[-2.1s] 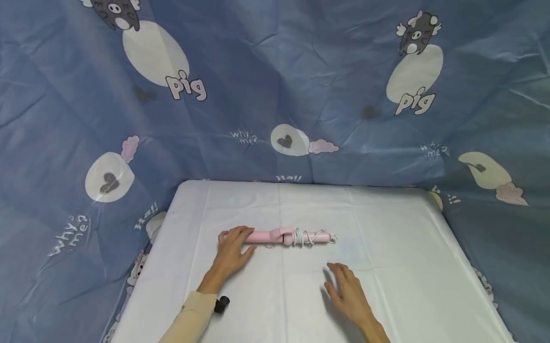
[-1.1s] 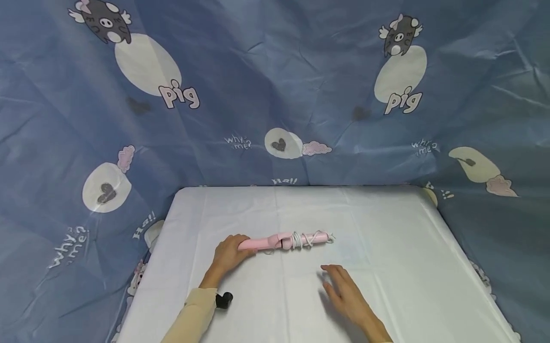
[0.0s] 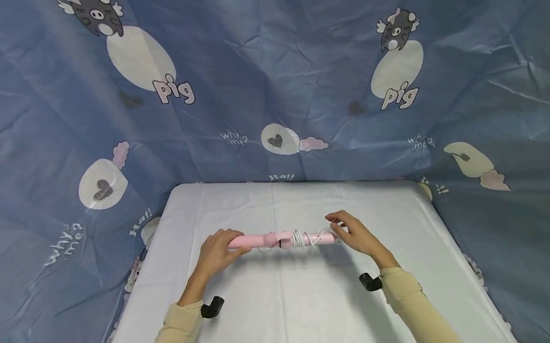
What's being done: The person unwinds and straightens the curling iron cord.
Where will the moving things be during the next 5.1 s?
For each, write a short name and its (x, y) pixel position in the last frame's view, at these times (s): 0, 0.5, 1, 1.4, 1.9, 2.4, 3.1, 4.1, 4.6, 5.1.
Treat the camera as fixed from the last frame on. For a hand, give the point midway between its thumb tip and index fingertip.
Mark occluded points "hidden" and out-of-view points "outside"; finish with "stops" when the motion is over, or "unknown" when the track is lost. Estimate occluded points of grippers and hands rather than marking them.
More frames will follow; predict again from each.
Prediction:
pink curling iron with white cord: (279, 240) (279, 243) (277, 242) (276, 242) (276, 243) (275, 247) (274, 243) (273, 241) (269, 233) (268, 228)
left hand: (242, 244) (241, 247) (239, 247) (238, 248) (237, 251) (237, 253) (234, 249) (231, 251) (227, 246) (227, 241)
right hand: (322, 222) (315, 232) (313, 228) (310, 226) (309, 230) (308, 235) (310, 228) (314, 240) (303, 245) (305, 228)

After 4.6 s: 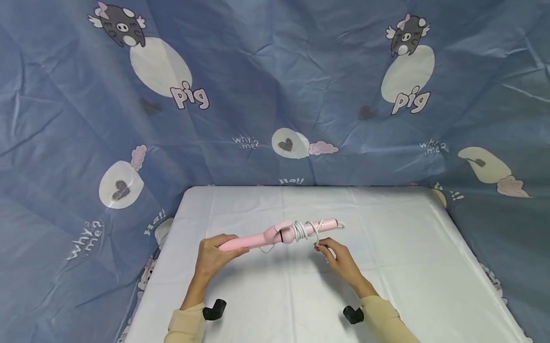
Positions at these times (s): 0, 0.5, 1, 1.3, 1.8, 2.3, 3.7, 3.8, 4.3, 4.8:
pink curling iron with white cord: (278, 234) (277, 230) (279, 233) (282, 234) (280, 237) (280, 240) (282, 247) stops
right hand: (312, 247) (314, 230) (309, 232) (312, 234) (316, 233) (319, 228) (322, 221) (320, 221) (320, 223) (320, 226)

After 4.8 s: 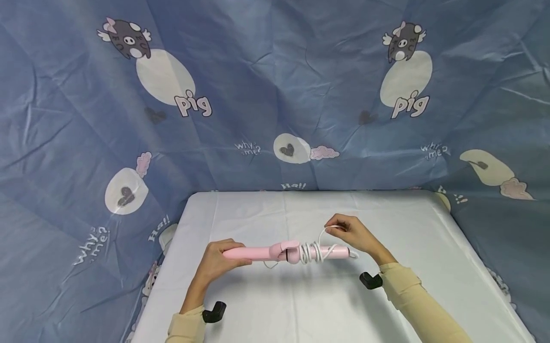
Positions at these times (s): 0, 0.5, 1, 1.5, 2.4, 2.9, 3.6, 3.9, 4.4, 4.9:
pink curling iron with white cord: (284, 252) (281, 256) (280, 256) (279, 253) (277, 241) (274, 238) (274, 240) (276, 241) stops
left hand: (242, 256) (239, 260) (239, 260) (237, 257) (236, 248) (234, 245) (235, 246) stops
right hand: (321, 230) (320, 236) (320, 236) (320, 240) (313, 259) (310, 268) (310, 276) (314, 270) (316, 262) (319, 248)

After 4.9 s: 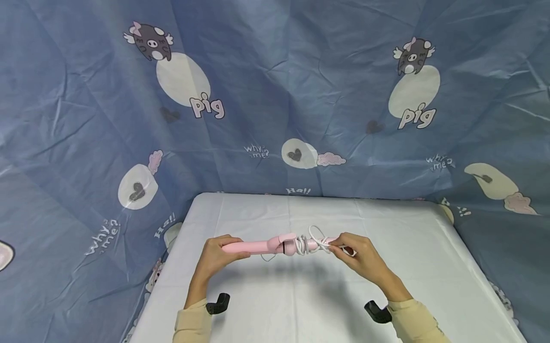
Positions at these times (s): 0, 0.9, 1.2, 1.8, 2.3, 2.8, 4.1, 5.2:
right hand: (325, 251) (328, 237) (329, 233) (331, 227) (334, 227) (336, 231) (337, 253) (328, 252)

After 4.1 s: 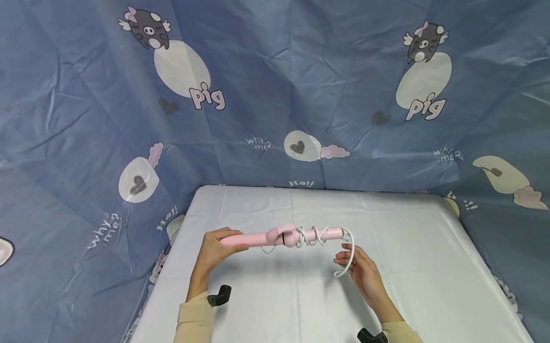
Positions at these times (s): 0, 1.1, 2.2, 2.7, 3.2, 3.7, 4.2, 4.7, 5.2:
right hand: (341, 248) (332, 248) (337, 230) (339, 222) (338, 215) (335, 211) (333, 215) (332, 222) (331, 232)

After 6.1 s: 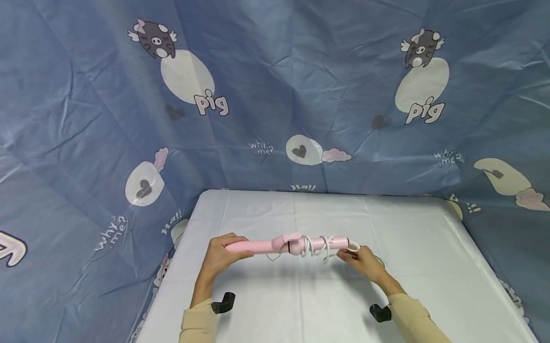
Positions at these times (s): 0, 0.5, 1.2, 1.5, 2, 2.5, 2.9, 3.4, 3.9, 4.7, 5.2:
right hand: (332, 254) (328, 268) (317, 253) (319, 255) (315, 262) (321, 252) (325, 246) (327, 238) (329, 228) (332, 220) (332, 224)

